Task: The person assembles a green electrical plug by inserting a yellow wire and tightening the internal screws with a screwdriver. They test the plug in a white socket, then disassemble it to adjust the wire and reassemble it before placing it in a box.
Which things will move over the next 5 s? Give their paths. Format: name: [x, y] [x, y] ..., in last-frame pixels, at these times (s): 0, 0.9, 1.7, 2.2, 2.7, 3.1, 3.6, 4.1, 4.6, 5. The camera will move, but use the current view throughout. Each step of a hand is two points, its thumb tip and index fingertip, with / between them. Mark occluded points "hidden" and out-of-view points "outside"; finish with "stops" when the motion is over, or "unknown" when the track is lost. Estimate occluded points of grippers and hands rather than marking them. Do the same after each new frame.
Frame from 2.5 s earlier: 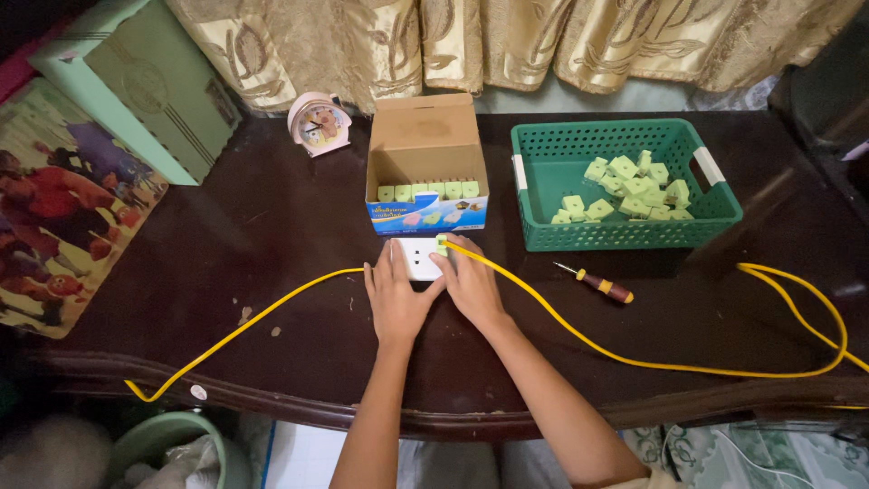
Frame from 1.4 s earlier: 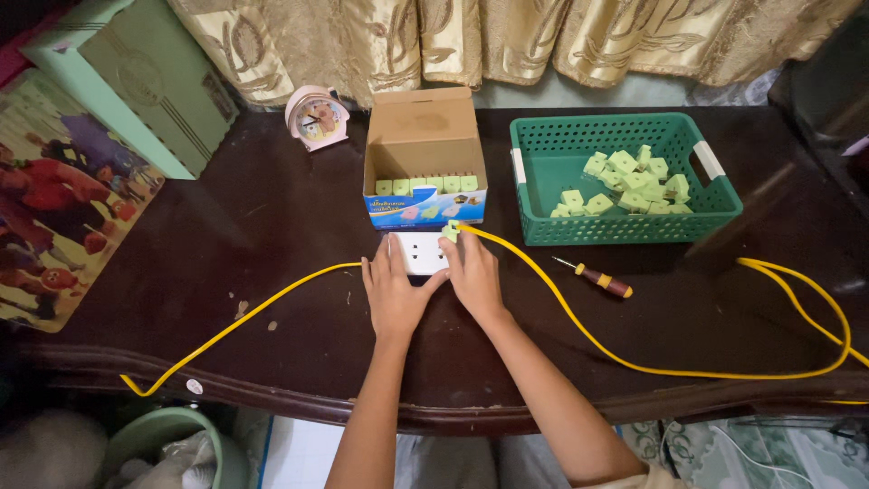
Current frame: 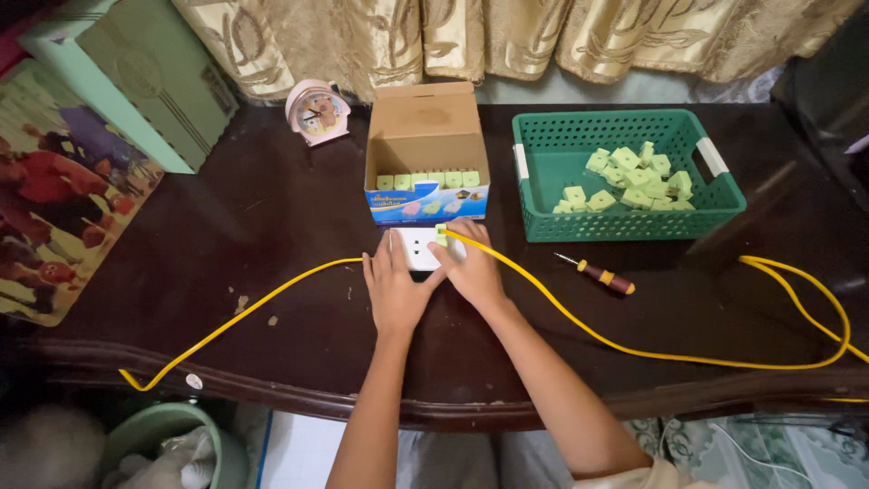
green plug body: [441, 235] [444, 234] [447, 234] [447, 235] [446, 235] [441, 237] [441, 237] [441, 236] [461, 227] [498, 263]
long yellow wire: [726, 364] [720, 367] [723, 371] [723, 371] [721, 371] [719, 371] [720, 371] [720, 372] [728, 383] [775, 431]
left hand: [451, 269]/[394, 230] [449, 269]/[393, 230] [447, 269]/[393, 229] [448, 270]/[394, 231] [449, 269]/[394, 230] [449, 267]/[396, 229] [443, 263]/[395, 231] [447, 265]/[395, 231] [456, 268]/[398, 222] [506, 278]/[499, 256]
right hand: [432, 246]/[443, 229] [433, 247]/[445, 231] [436, 245]/[449, 228] [436, 245]/[448, 227] [435, 245]/[448, 227] [429, 248]/[439, 229] [430, 251]/[440, 226] [430, 247]/[439, 226] [453, 236]/[458, 234] [514, 249]/[490, 261]

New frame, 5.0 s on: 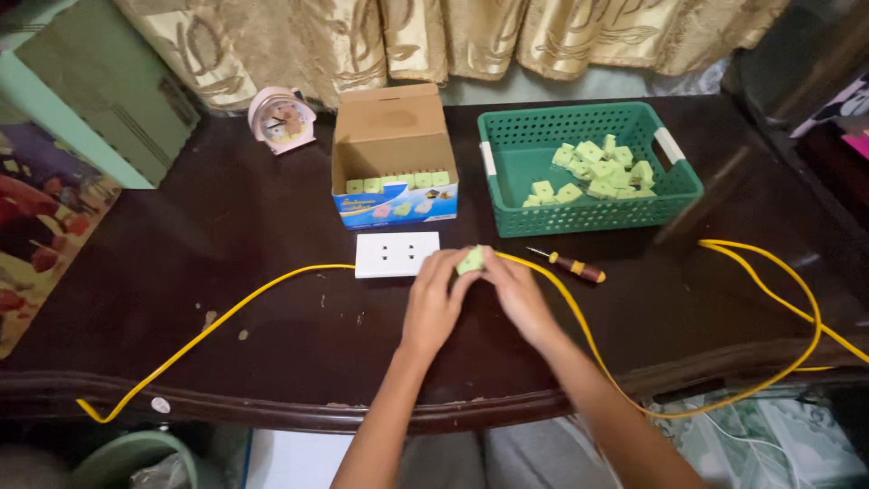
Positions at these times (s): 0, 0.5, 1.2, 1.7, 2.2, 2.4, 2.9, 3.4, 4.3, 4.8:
green plug body: [471, 261] [519, 291] [511, 287] stops
long yellow wire: [733, 398] [808, 257] [762, 307] stops
maroon and yellow screwdriver: [572, 266] [572, 266] [577, 244] [551, 251] [533, 257] [531, 257] [529, 259] stops
left hand: [480, 276]/[472, 253] [520, 301]/[518, 281] [512, 302]/[507, 279] stops
right hand: [486, 246]/[464, 259] [735, 248]/[711, 266] [588, 254]/[592, 240] [550, 248]/[553, 235] [531, 252]/[526, 238] [529, 252]/[518, 234] [519, 249]/[521, 243] [537, 245]/[519, 218] [535, 231]/[522, 219] [539, 231]/[517, 214]

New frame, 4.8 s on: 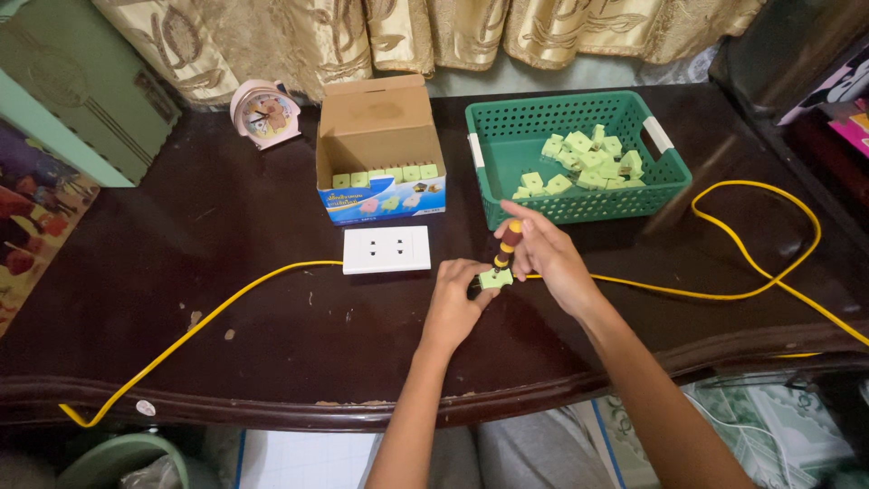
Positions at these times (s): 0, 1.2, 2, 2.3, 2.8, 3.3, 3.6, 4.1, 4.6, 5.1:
right hand: [525, 222]/[503, 205] [523, 218]/[499, 210] [506, 233]/[508, 220] [508, 230]/[507, 225] [507, 232]/[506, 225] [519, 228]/[513, 217] [509, 235]/[504, 213] [518, 227]/[507, 211] [511, 232]/[507, 221] [511, 232]/[506, 219]

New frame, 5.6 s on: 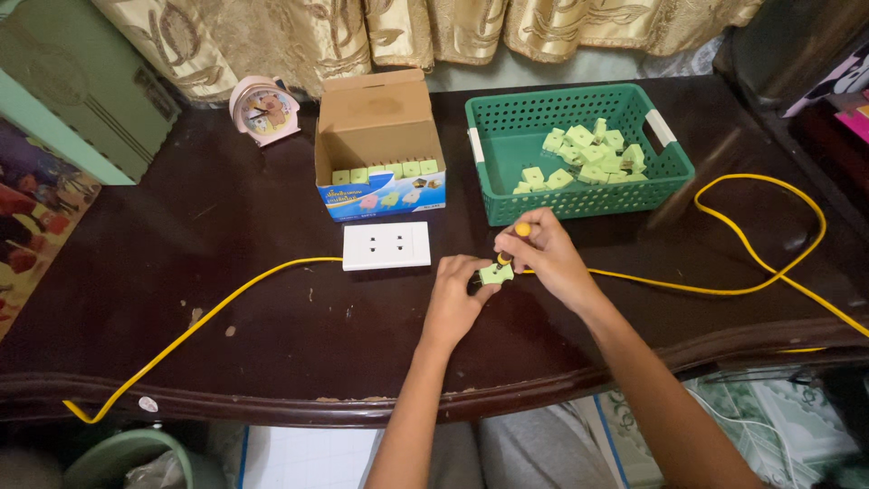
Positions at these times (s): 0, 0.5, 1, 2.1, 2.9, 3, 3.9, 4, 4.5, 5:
green plug body: [496, 273] [497, 274] [498, 288] [498, 298] [493, 294] [493, 296] [489, 295] [490, 293] stops
green plug cover half: hidden hidden hidden hidden [489, 286] [481, 289] [494, 315] [494, 311] stops
long yellow wire: [747, 289] [747, 289] [747, 289] [747, 289] [760, 307] [760, 306] [754, 315] stops
maroon and yellow screwdriver: [509, 250] [510, 244] [533, 236] [540, 251] stops
left hand: [498, 288]/[491, 265] [499, 287]/[492, 265] [499, 304]/[490, 265] [504, 317]/[492, 282] [495, 300]/[484, 280] [492, 291]/[488, 283] [496, 335]/[484, 281] [495, 329]/[484, 280] [464, 284]/[476, 279] [473, 296]/[478, 290]
right hand: [501, 238]/[511, 224] [509, 230]/[507, 216] [550, 212]/[546, 209] [542, 258]/[547, 247] [512, 293]/[514, 294] [510, 296]/[514, 297] [512, 291]/[510, 291] [511, 290]/[509, 289] [515, 287]/[514, 288] [515, 287]/[515, 287]

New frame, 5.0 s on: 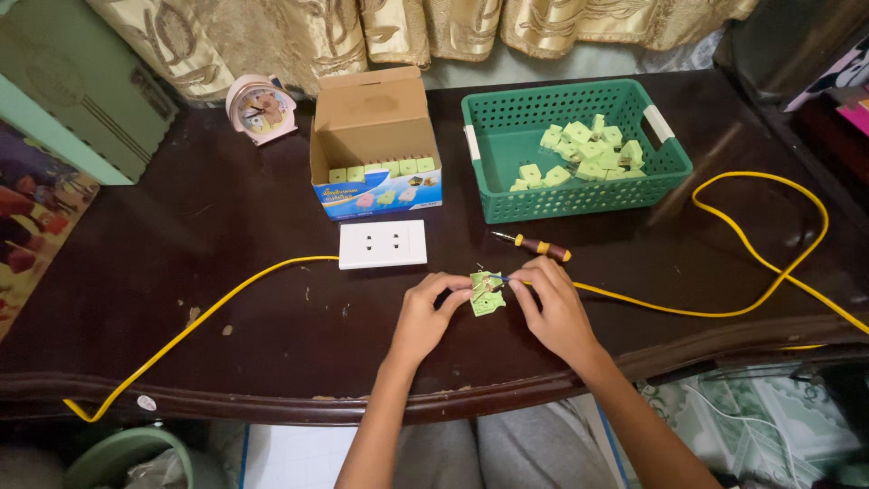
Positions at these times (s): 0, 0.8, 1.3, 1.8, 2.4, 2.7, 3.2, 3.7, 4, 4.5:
long yellow wire: [748, 310] [749, 308] [749, 309] [749, 311] [754, 313] [771, 330] stops
maroon and yellow screwdriver: [536, 246] [536, 246] [536, 246] [536, 246] [536, 246] [537, 245] [533, 250] [511, 277] [511, 277] [516, 282]
small metal plug pin: [477, 287] [462, 277] [456, 272] [458, 270] [461, 268] [462, 267] [461, 248] [464, 253] [468, 253] [472, 260]
left hand: [470, 292]/[475, 285] [452, 282]/[449, 287] [445, 279]/[441, 285] [485, 299]/[472, 277] [469, 285]/[469, 285] [455, 278]/[453, 277] [459, 257]/[453, 244] [462, 264]/[456, 251] [466, 266]/[460, 254] [470, 275]/[467, 263]
right hand: [512, 282]/[512, 282] [513, 281]/[510, 280] [514, 280]/[512, 279] [514, 278]/[512, 278] [519, 269]/[518, 265] [553, 231]/[558, 228] [524, 254]/[524, 247] [492, 279]/[503, 264] [492, 278]/[498, 263] [493, 284]/[508, 268]

